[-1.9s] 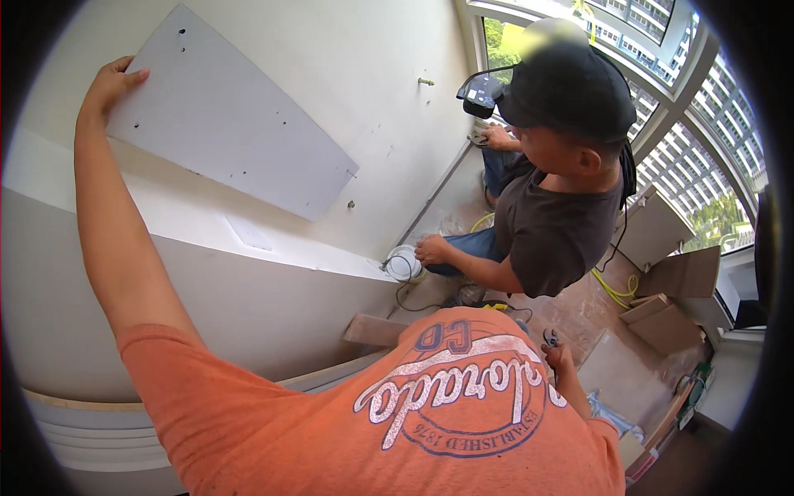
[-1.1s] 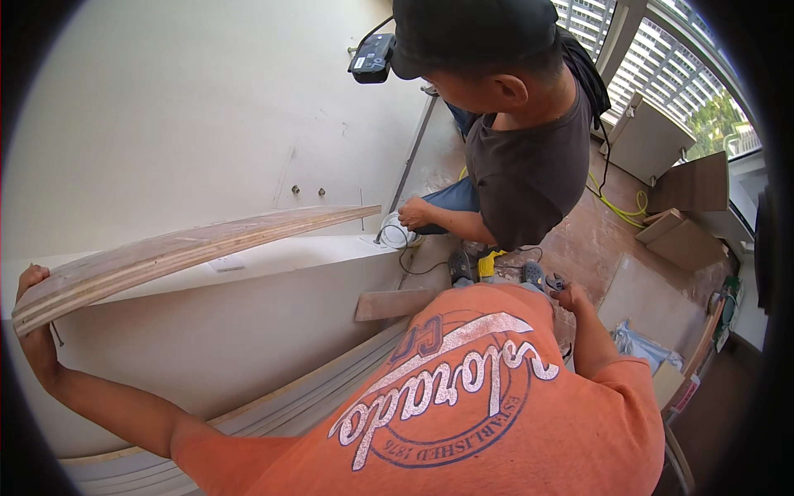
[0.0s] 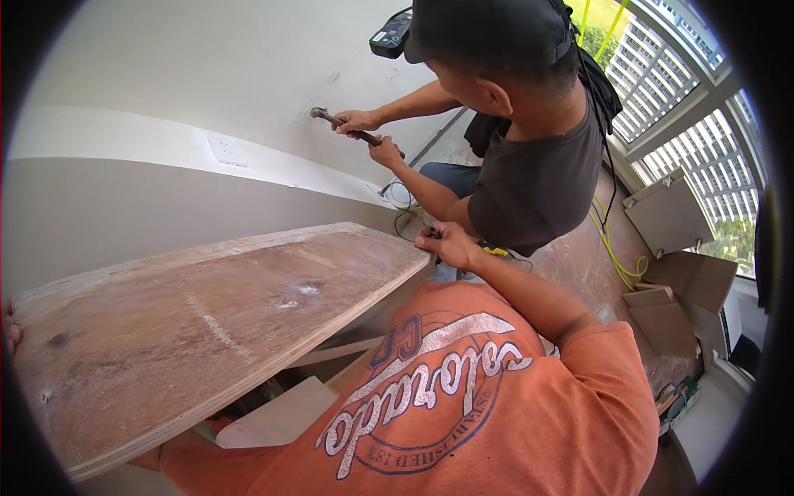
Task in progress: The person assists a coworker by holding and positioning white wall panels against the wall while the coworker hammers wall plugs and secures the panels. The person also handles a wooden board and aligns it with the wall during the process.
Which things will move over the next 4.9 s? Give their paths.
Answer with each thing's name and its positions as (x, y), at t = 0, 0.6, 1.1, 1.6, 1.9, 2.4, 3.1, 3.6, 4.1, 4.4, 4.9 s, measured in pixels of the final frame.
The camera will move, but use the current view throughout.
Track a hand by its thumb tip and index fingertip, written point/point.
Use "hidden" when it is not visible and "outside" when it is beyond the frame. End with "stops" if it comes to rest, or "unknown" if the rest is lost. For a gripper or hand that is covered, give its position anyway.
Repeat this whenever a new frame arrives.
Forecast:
white-faced plywood panel: (217, 325) (235, 348) (250, 376) (258, 381) (253, 381) (254, 382) (249, 370) (267, 369) (271, 353) (263, 381) (289, 405)
black metal pincers: (431, 232) (416, 241) (418, 251) (414, 251) (408, 254) (404, 249) (393, 270) (408, 270) (420, 271) (420, 280) (436, 279)
right hand: (419, 242)/(423, 244) (413, 249)/(417, 250) (407, 260)/(410, 263) (404, 263)/(408, 265) (399, 263)/(403, 266) (395, 262)/(399, 265) (389, 281)/(393, 284) (410, 279)/(412, 280) (423, 287)/(425, 289) (428, 291)/(434, 287) (439, 290)/(449, 281)

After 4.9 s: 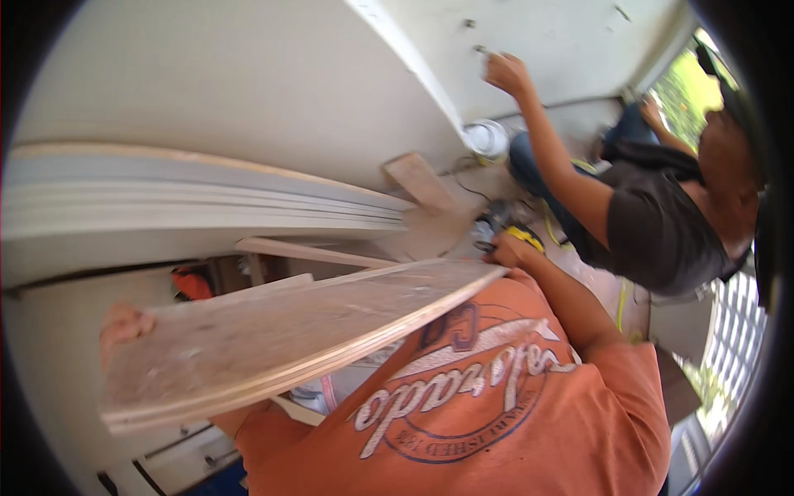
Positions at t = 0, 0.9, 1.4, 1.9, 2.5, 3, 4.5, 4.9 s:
white-faced plywood panel: (292, 332) (341, 279) (339, 247) (335, 264) (347, 281) (347, 273) (323, 85) outside
black metal pincers: (485, 248) (498, 248) (499, 240) (511, 232) (492, 252) (513, 244) (547, 273) (561, 319)
left hand: (132, 340)/(135, 323) (117, 276)/(127, 243) (134, 229)/(151, 204) (126, 268)/(143, 231) (126, 299)/(147, 246) (130, 273)/(147, 233) (89, 27)/(105, 22) unknown
right hand: (484, 261)/(496, 256) (497, 261)/(503, 256) (493, 255)/(498, 258) (503, 237)/(504, 245) (496, 259)/(502, 255) (508, 263)/(512, 261) (543, 287)/(550, 287) (552, 327)/(556, 333)

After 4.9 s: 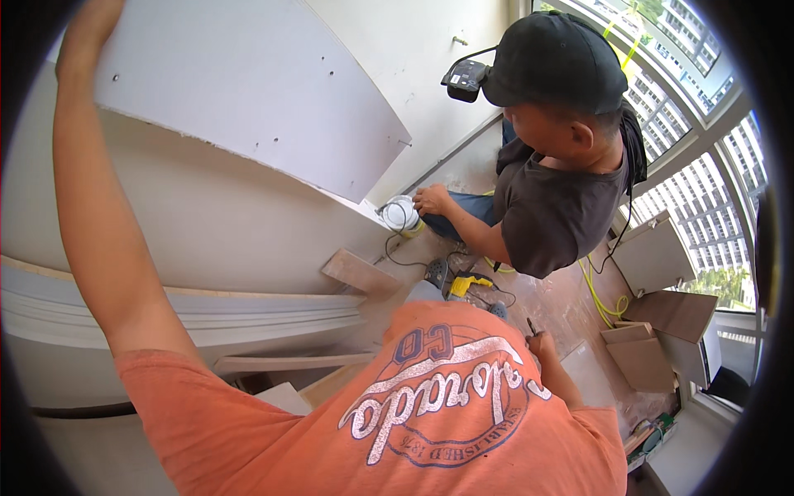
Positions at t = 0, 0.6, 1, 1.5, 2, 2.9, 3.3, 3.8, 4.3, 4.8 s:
white-faced plywood panel: (245, 132) (260, 36) (260, 36) (257, 41) (250, 42) (237, 65) (251, 68) stops
black metal pincers: (532, 329) (539, 346) (539, 345) (527, 354) (530, 357) (562, 353) (564, 346) (552, 348) (507, 314) (426, 225)
right hand: (528, 340)/(536, 342) (530, 350)/(529, 357) (531, 351)/(528, 357) (519, 358)/(517, 364) (522, 360)/(519, 366) (555, 359)/(555, 366) (557, 353)/(558, 359) (546, 358)/(550, 364) (501, 322)/(513, 328) (413, 237)/(419, 244)

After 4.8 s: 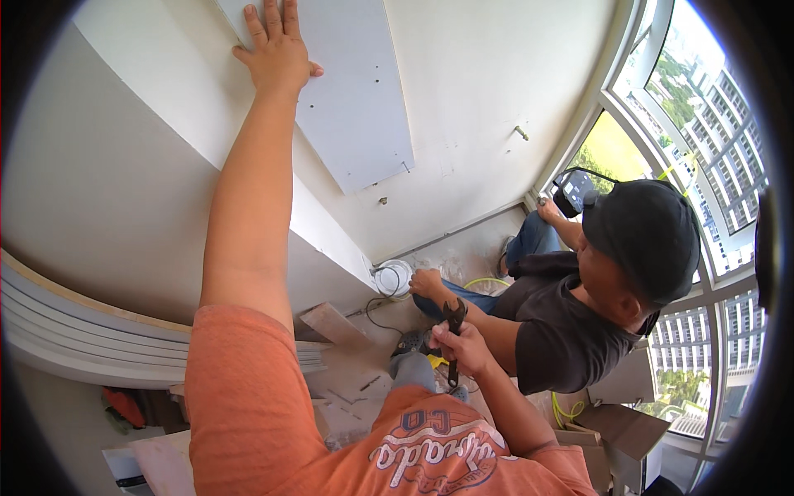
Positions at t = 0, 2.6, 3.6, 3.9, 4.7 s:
white-faced plywood panel: (345, 84) (328, 355) (336, 333) (333, 328) (326, 323)
black metal pincers: (454, 322) (497, 409) (474, 395) (480, 400) (526, 455)
left hand: (320, 62)/outside (303, 367)/(288, 357) (308, 329)/(304, 324) (300, 324)/(300, 310) (393, 385)/(385, 381)
right hand: (438, 330)/(441, 337) (484, 423)/(483, 421) (463, 405)/(465, 405) (468, 410)/(470, 410) (519, 460)/(520, 467)

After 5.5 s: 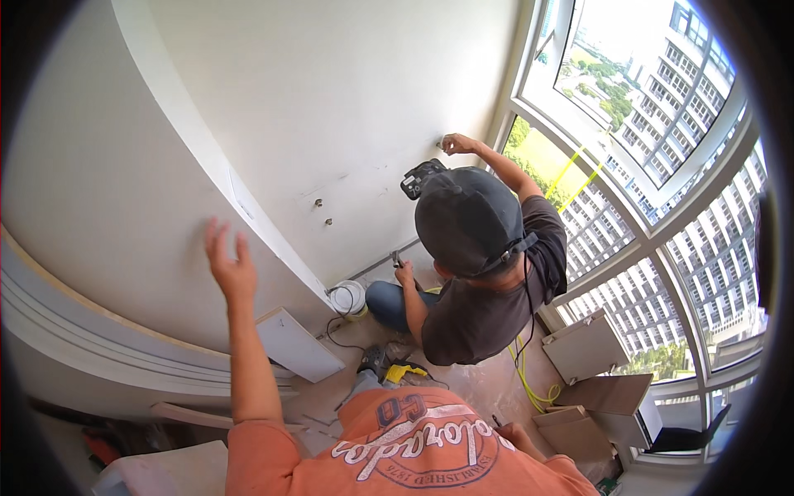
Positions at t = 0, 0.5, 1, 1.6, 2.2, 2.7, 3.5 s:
black metal pincers: (498, 423) hidden hidden (424, 388) (424, 388) (424, 389) hidden
left hand: (242, 240)/(231, 229) (80, 172)/(67, 164) (128, 199)/(122, 186) (135, 207)/(131, 191) (136, 205)/(133, 189) (139, 208)/(135, 188) (143, 190)/(141, 176)
right hand: (492, 430)/(495, 435) (458, 405)/(465, 414) (430, 410)/(436, 421) (418, 399)/(424, 408) (416, 396)/(425, 409) (415, 396)/(424, 408) (432, 414)/(428, 404)

